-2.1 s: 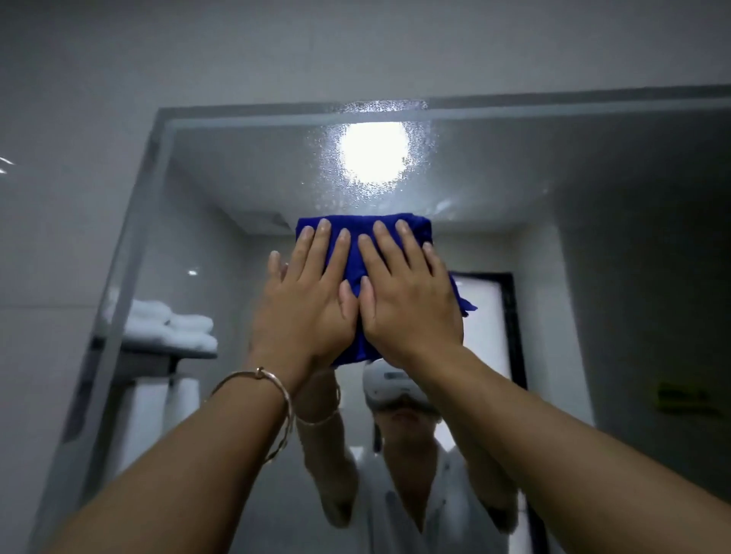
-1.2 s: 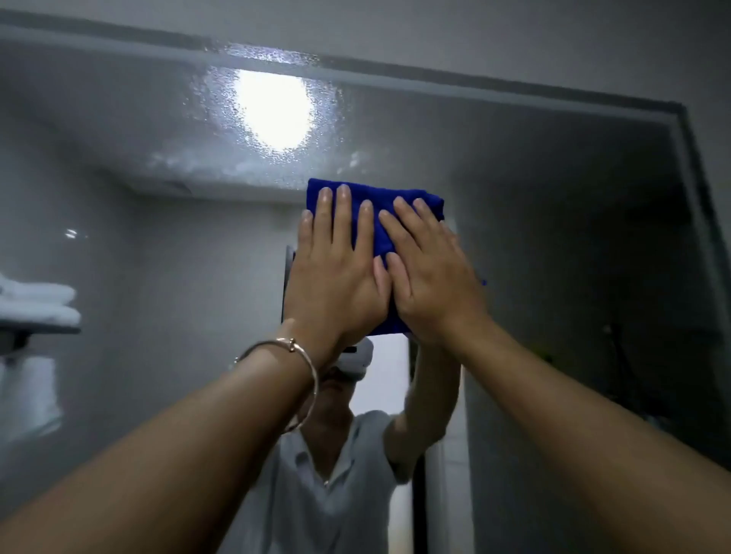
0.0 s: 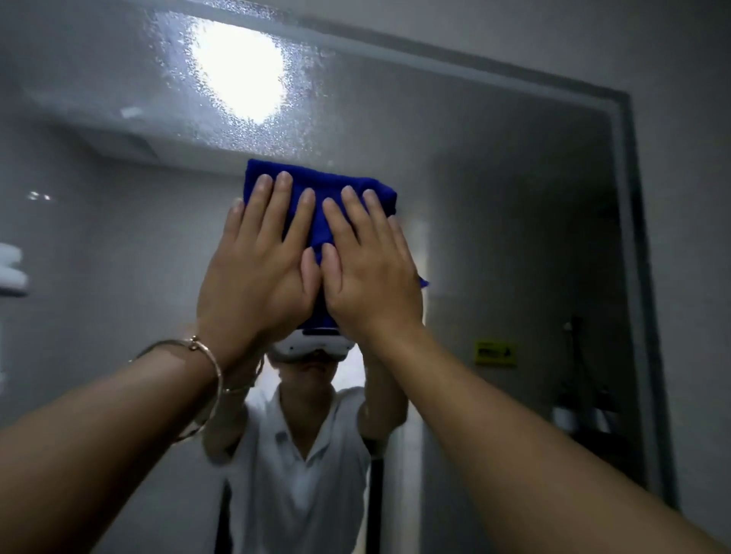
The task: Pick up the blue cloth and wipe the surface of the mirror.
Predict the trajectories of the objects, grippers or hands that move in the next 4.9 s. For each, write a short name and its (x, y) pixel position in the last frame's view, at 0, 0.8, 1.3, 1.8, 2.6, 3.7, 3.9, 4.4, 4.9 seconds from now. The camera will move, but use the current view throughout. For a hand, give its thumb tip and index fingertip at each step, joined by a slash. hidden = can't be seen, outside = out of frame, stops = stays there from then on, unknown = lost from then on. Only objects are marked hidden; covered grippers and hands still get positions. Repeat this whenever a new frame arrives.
folded blue cloth: (320, 244) (571, 264) (629, 290) (496, 232) (539, 203) (306, 175) (242, 183) (323, 220) (335, 173)
left hand: (310, 244)/(297, 191) (594, 263)/(567, 212) (653, 291)/(626, 240) (497, 225)/(489, 170) (553, 193)/(536, 143) (289, 159)/(285, 101) (219, 166)/(212, 107) (320, 210)/(307, 151) (324, 149)/(329, 94)
right hand: (328, 241)/(335, 197) (594, 262)/(580, 224) (646, 290)/(637, 254) (498, 225)/(501, 184) (558, 192)/(553, 154) (305, 155)/(311, 108) (239, 164)/(247, 114) (328, 215)/(338, 165) (331, 149)/(352, 110)

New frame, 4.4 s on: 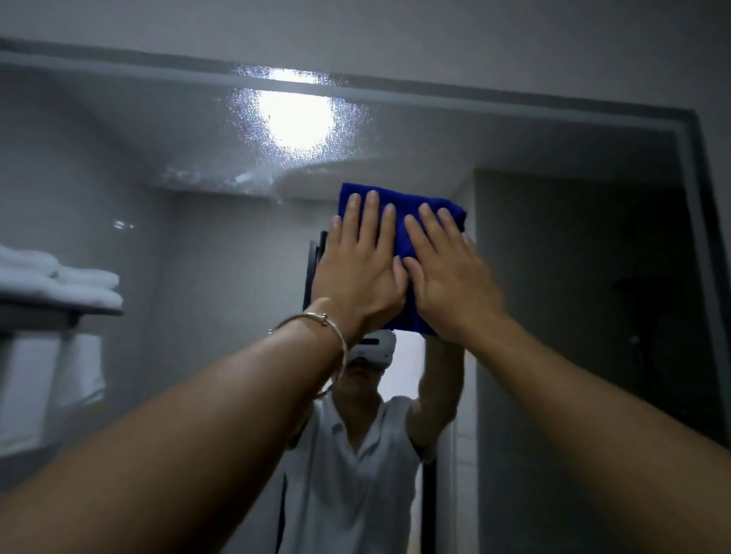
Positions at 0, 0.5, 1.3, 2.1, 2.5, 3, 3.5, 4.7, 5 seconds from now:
folded blue cloth: (400, 258) (407, 214) (120, 192) outside outside outside outside (85, 427) (293, 408)
left hand: (399, 251)/(384, 199) (398, 196)/(400, 147) (86, 169)/(90, 120) outside outside outside outside (119, 441)/(92, 368) (307, 418)/(295, 350)
right hand: (405, 253)/(411, 209) (404, 195)/(420, 158) (103, 169)/(123, 128) outside outside outside outside (70, 437)/(106, 372) (293, 416)/(313, 358)

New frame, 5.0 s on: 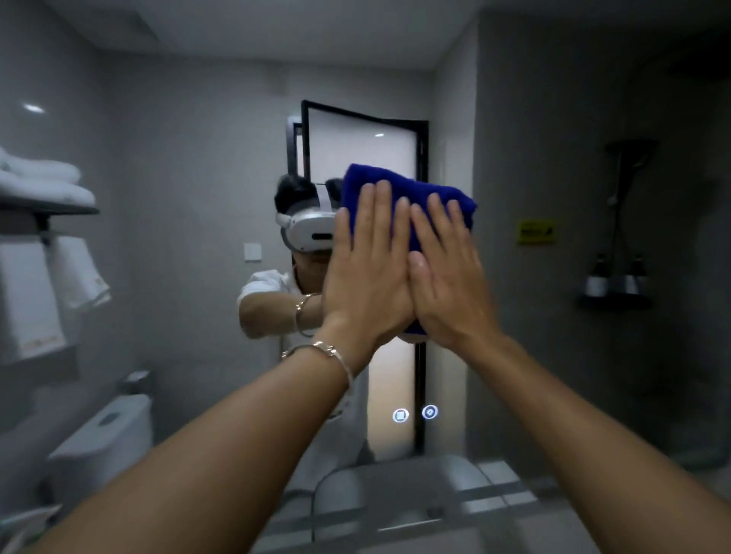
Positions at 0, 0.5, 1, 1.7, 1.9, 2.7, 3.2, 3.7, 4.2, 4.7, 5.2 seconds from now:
folded blue cloth: (405, 249) (452, 261) (321, 257) (542, 289) (536, 337) (203, 345) (132, 218) (375, 189) (385, 253) (483, 329) (546, 433)
left hand: (414, 259)/(399, 196) (438, 267)/(441, 213) (308, 261)/(305, 198) (549, 297)/(539, 245) (535, 345)/(532, 297) (177, 353)/(162, 294) (124, 225)/(77, 157) (370, 192)/(351, 133) (380, 259)/(365, 202) (484, 338)/(469, 285) (545, 448)/(529, 403)
right hand: (414, 253)/(422, 200) (453, 265)/(482, 222) (317, 254)/(329, 209) (552, 289)/(561, 253) (537, 339)/(556, 302) (197, 342)/(203, 287) (141, 212)/(134, 163) (386, 176)/(385, 129) (396, 247)/(396, 200) (490, 327)/(493, 284) (551, 448)/(554, 407)

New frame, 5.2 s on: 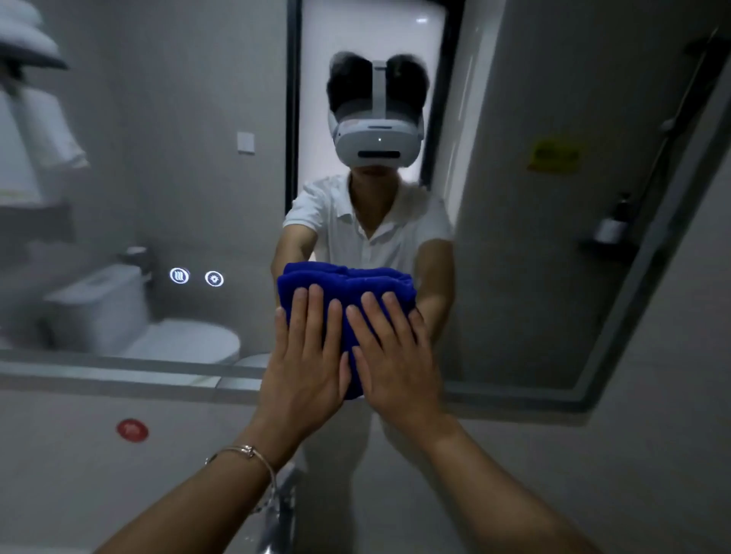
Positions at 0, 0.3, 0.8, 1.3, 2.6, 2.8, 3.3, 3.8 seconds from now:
folded blue cloth: (346, 327) (435, 345) (593, 336) outside outside outside outside outside
left hand: (346, 343)/(330, 290) (431, 360)/(421, 309) (611, 350)/(625, 298) outside outside outside outside outside
right hand: (356, 345)/(359, 300) (440, 363)/(453, 321) (615, 346)/(643, 308) outside outside outside outside outside

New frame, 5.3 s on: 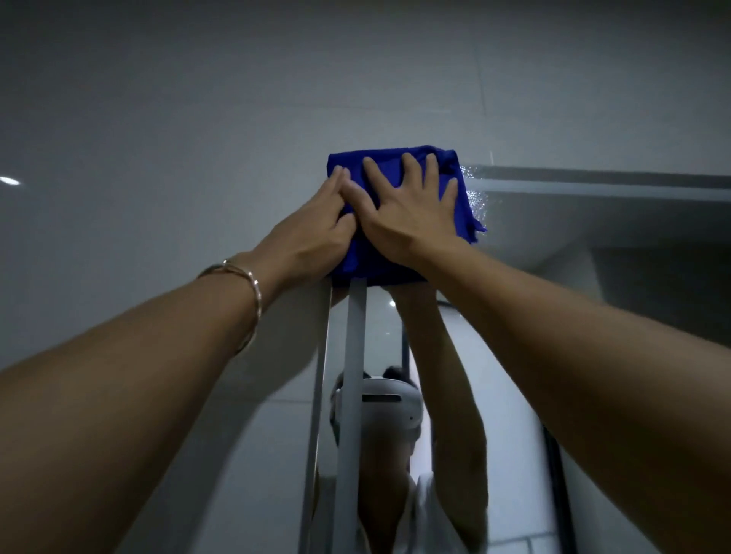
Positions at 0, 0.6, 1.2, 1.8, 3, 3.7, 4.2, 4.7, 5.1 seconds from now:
folded blue cloth: (396, 215) (489, 203) (499, 200) (545, 213) (638, 229) (656, 238) outside outside outside
left hand: (353, 210)/(346, 166) (357, 204)/(342, 162) (334, 213)/(317, 173) (359, 200)/(338, 165) (678, 251)/(604, 197) (681, 288)/(605, 230) outside outside outside
right hand: (349, 186)/(369, 154) (454, 172)/(472, 148) (467, 174)/(483, 143) (505, 191)/(524, 159) (615, 212)/(601, 174) (633, 221)/(631, 180) outside/(730, 208) outside outside

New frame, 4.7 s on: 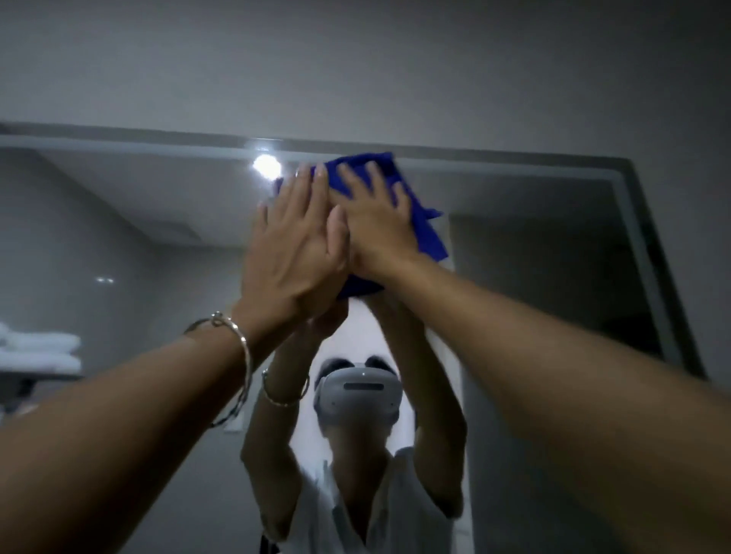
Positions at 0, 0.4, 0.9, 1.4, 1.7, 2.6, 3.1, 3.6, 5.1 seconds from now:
folded blue cloth: (360, 224) (486, 195) (586, 214) (578, 196) (624, 234) (151, 243) outside outside outside
left hand: (338, 206)/(324, 177) (334, 242)/(305, 197) (511, 224)/(484, 175) (558, 230)/(532, 179) (552, 251)/(528, 198) (49, 279)/(54, 225) outside outside outside
right hand: (326, 210)/(331, 160) (454, 170)/(464, 141) (560, 189)/(565, 158) (548, 173)/(553, 142) (606, 208)/(613, 177) (87, 239)/(102, 199) outside outside outside

